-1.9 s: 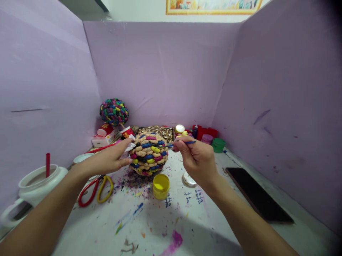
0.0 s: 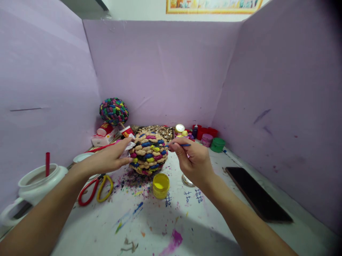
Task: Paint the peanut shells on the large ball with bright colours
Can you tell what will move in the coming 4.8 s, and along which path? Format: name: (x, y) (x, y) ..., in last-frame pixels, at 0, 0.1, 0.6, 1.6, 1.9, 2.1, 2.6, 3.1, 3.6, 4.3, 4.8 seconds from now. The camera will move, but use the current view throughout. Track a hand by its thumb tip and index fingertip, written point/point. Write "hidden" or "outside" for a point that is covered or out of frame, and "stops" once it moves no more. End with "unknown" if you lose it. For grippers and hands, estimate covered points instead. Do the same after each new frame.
blue paintbrush: (176, 145) (176, 145) (177, 144) (177, 144) (174, 146) (177, 144) (177, 144) (179, 143) (180, 135) (173, 141) (172, 138)
right hand: (173, 145)/(168, 146) (172, 145)/(168, 147) (175, 143)/(171, 146) (176, 143)/(172, 148) (173, 145)/(169, 151) (175, 144)/(170, 148) (175, 143)/(170, 146) (177, 142)/(173, 146) (179, 144)/(174, 138) (170, 162)/(164, 147) (173, 144)/(171, 139)

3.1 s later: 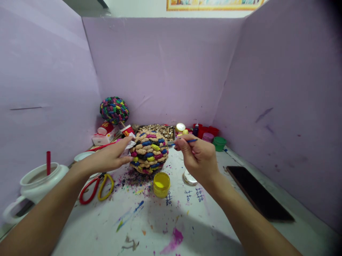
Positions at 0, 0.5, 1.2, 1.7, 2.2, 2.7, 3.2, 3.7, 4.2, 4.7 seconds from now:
blue paintbrush: (180, 142) (181, 134) (174, 140) (173, 137) (181, 140) (181, 142) stops
crumpled white tissue: (130, 143) (130, 143) (126, 143) stops
right hand: (178, 141)/(174, 145) (180, 143)/(175, 137) (171, 161)/(165, 146) (174, 143)/(172, 138) (182, 134)/(174, 144) (179, 139)/(174, 150) (178, 139)/(174, 148) (177, 140)/(173, 149) (178, 140)/(174, 150) (179, 140)/(174, 147)

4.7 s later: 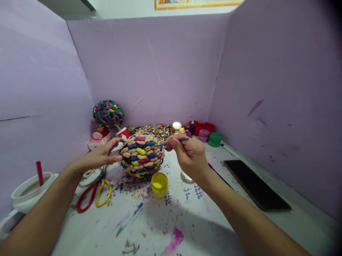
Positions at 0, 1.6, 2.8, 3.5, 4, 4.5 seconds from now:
blue paintbrush: (172, 142) (178, 139) (172, 143) (170, 145) (168, 146) (170, 144)
right hand: (170, 140)/(166, 147) (177, 132)/(174, 143) (168, 141)/(165, 148) (167, 144)/(163, 148) (166, 144)/(162, 148) (169, 142)/(165, 146)

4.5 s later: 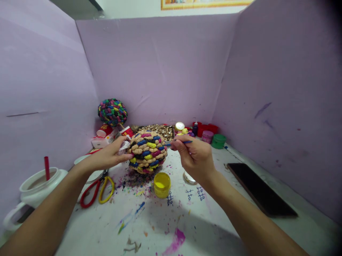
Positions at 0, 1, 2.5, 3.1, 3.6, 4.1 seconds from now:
large peanut shell ball: (148, 153) (149, 154) (140, 152) (142, 149) stops
blue paintbrush: (176, 144) (177, 143) (166, 148) (162, 143) (161, 146) (164, 146)
crumpled white tissue: (125, 145) (127, 147) (114, 149) (114, 153) (117, 153) hidden
left hand: (134, 155)/(133, 141) (134, 156)/(135, 142) (121, 149)/(125, 142) (124, 142)/(128, 142) (125, 146)/(129, 144) unknown
right hand: (175, 142)/(171, 146) (175, 142)/(170, 145) (162, 161)/(160, 148) (161, 162)/(157, 147) (160, 163)/(155, 150) (162, 162)/(159, 149)

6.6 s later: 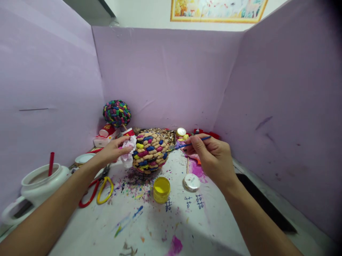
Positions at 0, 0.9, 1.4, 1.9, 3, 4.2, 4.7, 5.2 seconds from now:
blue paintbrush: (187, 144) (180, 148) stops
right hand: (190, 137)/(185, 146) (180, 144)/(175, 151) (180, 144)/(176, 149) (181, 144)/(176, 150) (181, 143)/(176, 149) (182, 143)/(176, 149) (182, 142)/(178, 149) (181, 144)/(175, 151)

